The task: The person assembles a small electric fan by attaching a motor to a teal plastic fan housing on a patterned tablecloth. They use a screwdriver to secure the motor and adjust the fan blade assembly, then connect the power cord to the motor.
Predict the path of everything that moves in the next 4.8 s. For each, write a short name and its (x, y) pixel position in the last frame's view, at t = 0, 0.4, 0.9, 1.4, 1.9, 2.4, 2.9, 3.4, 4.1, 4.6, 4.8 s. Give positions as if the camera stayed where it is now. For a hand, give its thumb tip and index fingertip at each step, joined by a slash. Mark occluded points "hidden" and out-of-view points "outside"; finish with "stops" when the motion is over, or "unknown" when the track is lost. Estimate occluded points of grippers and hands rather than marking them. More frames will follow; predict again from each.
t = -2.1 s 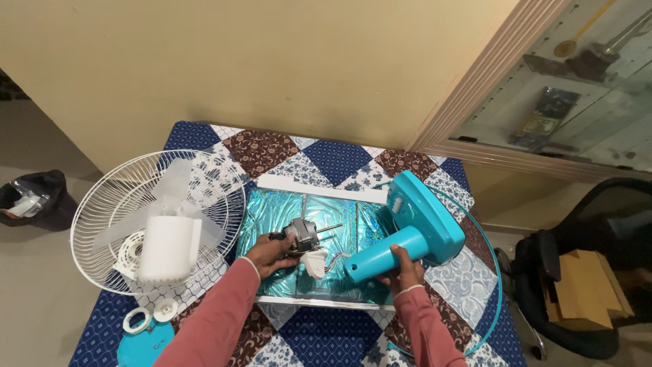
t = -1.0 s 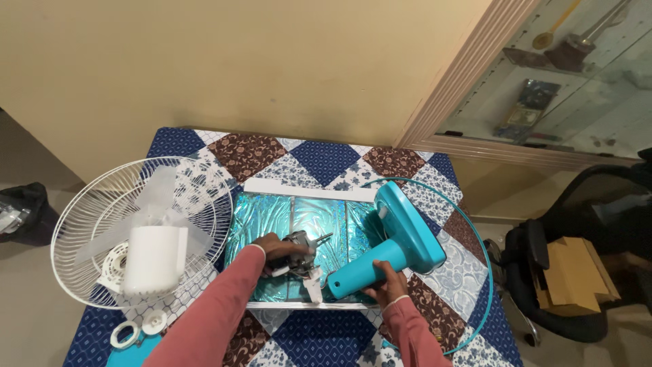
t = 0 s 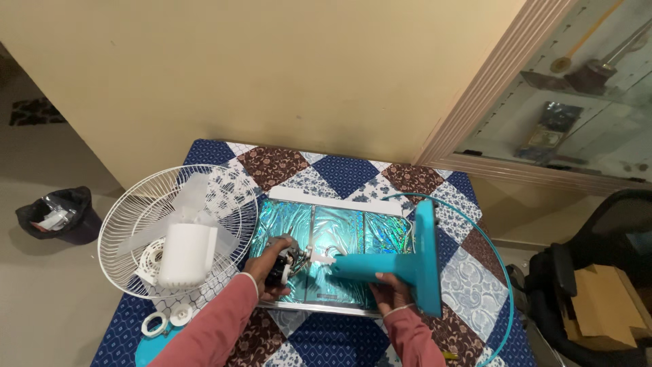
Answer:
metal fan motor with white bracket: (283, 263) (272, 266) (273, 261) (282, 265) (290, 250) (309, 246) (278, 248) (272, 246) (265, 249) (266, 258) (259, 263)
teal plastic fan base: (410, 264) (400, 257) (400, 249) (408, 254) (410, 254) (410, 254) (417, 252) (424, 230) (426, 265) (417, 247) (410, 241)
left hand: (288, 241)/(286, 267) (276, 241)/(275, 268) (283, 249)/(267, 272) (289, 242)/(284, 267) (294, 279)/(278, 273) (314, 274)/(312, 231) (288, 242)/(285, 239) (285, 248)/(281, 233) (279, 258)/(280, 235) (278, 265)/(275, 243) (272, 269)/(269, 247)
right hand: (381, 274)/(386, 268) (374, 269)/(371, 267) (376, 256)/(376, 265) (305, 285)/(298, 240) (311, 270)/(309, 247) (324, 272)/(319, 231) (387, 289)/(368, 260) (400, 258)/(386, 238) (414, 255)/(390, 243) (373, 245)/(363, 235) (371, 244)/(351, 229)

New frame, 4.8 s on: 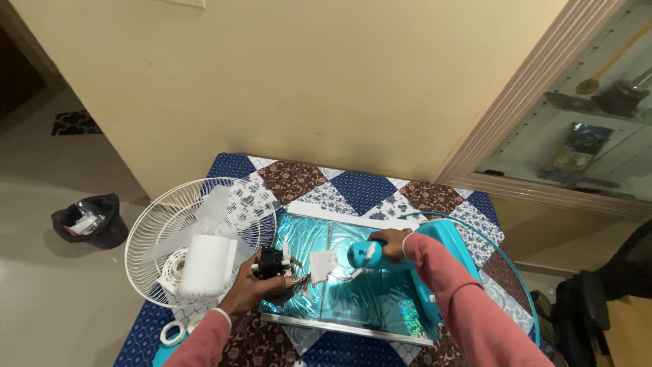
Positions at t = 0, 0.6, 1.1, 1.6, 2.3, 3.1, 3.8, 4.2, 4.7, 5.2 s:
metal fan motor with white bracket: (275, 275) (274, 280) (287, 270) (292, 274) (294, 271) (299, 270) (301, 272) (300, 274) (298, 274) (303, 276)
teal plastic fan base: (428, 260) (427, 267) (437, 273) (434, 274) (438, 286) (440, 283) (438, 284) (436, 283) stops
left hand: (288, 281)/(285, 259) (288, 286)/(283, 266) (300, 273)/(295, 258) (307, 278)/(299, 260) (306, 264)/(306, 266) (312, 273)/(308, 259) (314, 274)/(306, 259) (311, 269)/(308, 266) (309, 269)/(305, 266) (316, 273)/(309, 264)
right hand: (388, 260)/(367, 244) (375, 286)/(355, 247) (358, 296)/(369, 243) (364, 275)/(365, 244) (362, 282)/(373, 245) (362, 278)/(371, 249) (362, 295)/(368, 251) (362, 301)/(364, 258) stops

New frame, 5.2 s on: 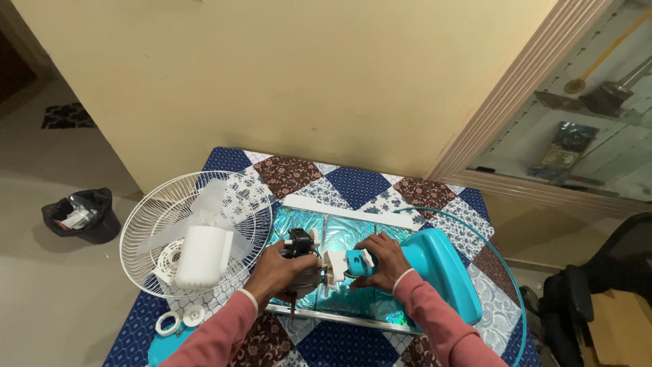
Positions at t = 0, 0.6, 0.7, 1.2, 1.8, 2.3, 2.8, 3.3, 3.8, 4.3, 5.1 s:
metal fan motor with white bracket: (301, 265) (301, 262) (302, 262) (301, 267) (295, 268) (293, 268) (294, 269) (295, 270) (292, 269) (291, 272) (285, 268)
teal plastic fan base: (426, 270) (423, 271) (424, 270) (426, 268) (418, 264) (414, 262) (415, 266) (418, 268) (416, 273) (417, 265) (408, 258)
left hand: (314, 262)/(305, 254) (316, 260)/(304, 252) (315, 261)/(304, 250) (315, 272)/(306, 254) (309, 270)/(301, 253) (306, 266)/(298, 257) (305, 264)/(298, 258) (307, 266)/(299, 262) (304, 262)/(296, 259) (305, 275)/(296, 257) (295, 262)/(295, 259)
right hand: (353, 290)/(357, 253) (347, 292)/(350, 251) (347, 292)/(351, 253) (353, 284)/(351, 247) (344, 286)/(344, 246) (340, 282)/(339, 247) (349, 280)/(340, 248) (345, 287)/(337, 246) (341, 289)/(335, 243) (349, 279)/(334, 240) (351, 273)/(329, 241)

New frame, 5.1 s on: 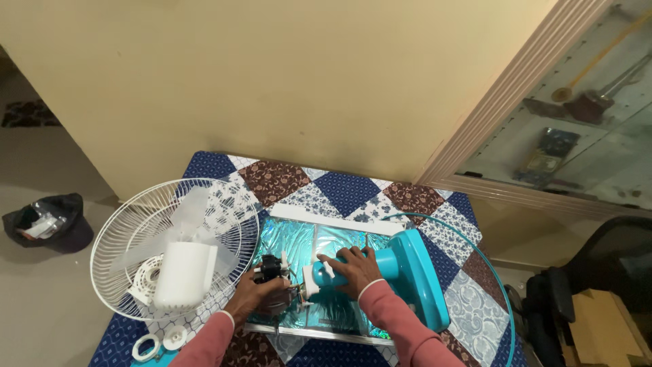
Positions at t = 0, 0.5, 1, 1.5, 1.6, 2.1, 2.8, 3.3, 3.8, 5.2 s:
metal fan motor with white bracket: (272, 286) (266, 300) (264, 312) (259, 310) (260, 310) (256, 309) (254, 318) stops
teal plastic fan base: (400, 272) (401, 279) (401, 278) (398, 274) (398, 275) (397, 276) (390, 280) (390, 286) stops
left hand: (283, 282)/(283, 276) (280, 296)/(278, 292) (280, 310)/(265, 305) (274, 308)/(265, 296) (275, 306)/(266, 296) (262, 301)/(253, 277) (226, 285)/(230, 279) (205, 333)/(206, 318) outside outside/(141, 360)
right hand: (341, 289)/(319, 256) (341, 290)/(313, 267) (339, 298)/(311, 277) (335, 307)/(311, 265) (335, 307)/(312, 262) (350, 314)/(325, 255) (311, 327)/(294, 292) (272, 348)/(251, 325) outside outside/(163, 359)

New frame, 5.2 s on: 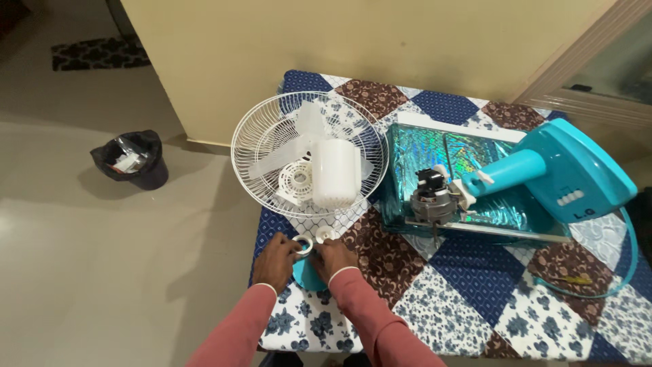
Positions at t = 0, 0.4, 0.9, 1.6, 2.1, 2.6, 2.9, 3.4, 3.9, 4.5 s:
small metal bolt: hidden hidden (315, 267) (321, 249) (327, 235) (368, 216) (398, 213) (450, 207) (503, 201) (497, 170)
left hand: (297, 257)/(298, 251) (298, 254)/(300, 248) (298, 262)/(302, 245) (300, 260)/(305, 246) (321, 246)/(324, 229) (363, 221)/(361, 214) (405, 200)/(394, 200) (479, 194)/(468, 210) (507, 187)/(489, 220) (501, 165)/(494, 173)
right hand: (312, 258)/(315, 251) (314, 263)/(316, 260) (331, 265)/(324, 259) (326, 266)/(319, 256) (339, 243)/(336, 236) (375, 224)/(377, 216) (422, 210)/(421, 201) (497, 208)/(502, 198) (514, 203)/(504, 196) (504, 175)/(498, 169)

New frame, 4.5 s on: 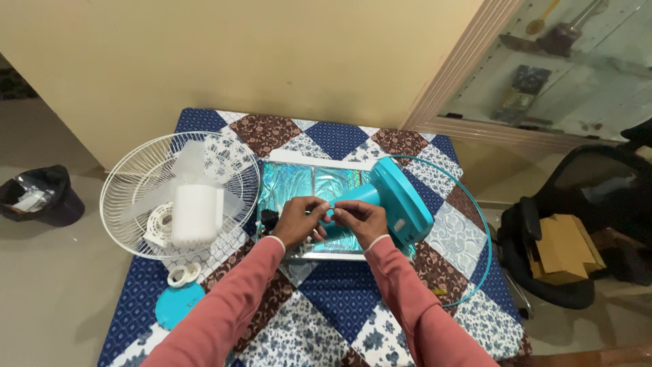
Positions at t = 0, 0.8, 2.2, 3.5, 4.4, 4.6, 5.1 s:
metal fan motor with white bracket: (273, 224) (273, 224) (273, 224) (286, 236) (291, 231) stops
teal plastic fan base: (389, 201) (389, 201) (389, 199) (397, 202) (402, 205) (403, 209) (403, 213)
left hand: (327, 206)/(329, 210) (312, 193)/(305, 203) (313, 195)/(306, 199) (259, 200)/(264, 209) (260, 192)/(264, 200) (255, 194)/(259, 201) (253, 201)/(258, 208)
right hand: (338, 211)/(337, 205) (327, 215)/(328, 209) (333, 217)/(321, 216) (334, 231)/(324, 218) (344, 241)/(325, 208) (343, 234)/(327, 206) (336, 236)/(326, 208)

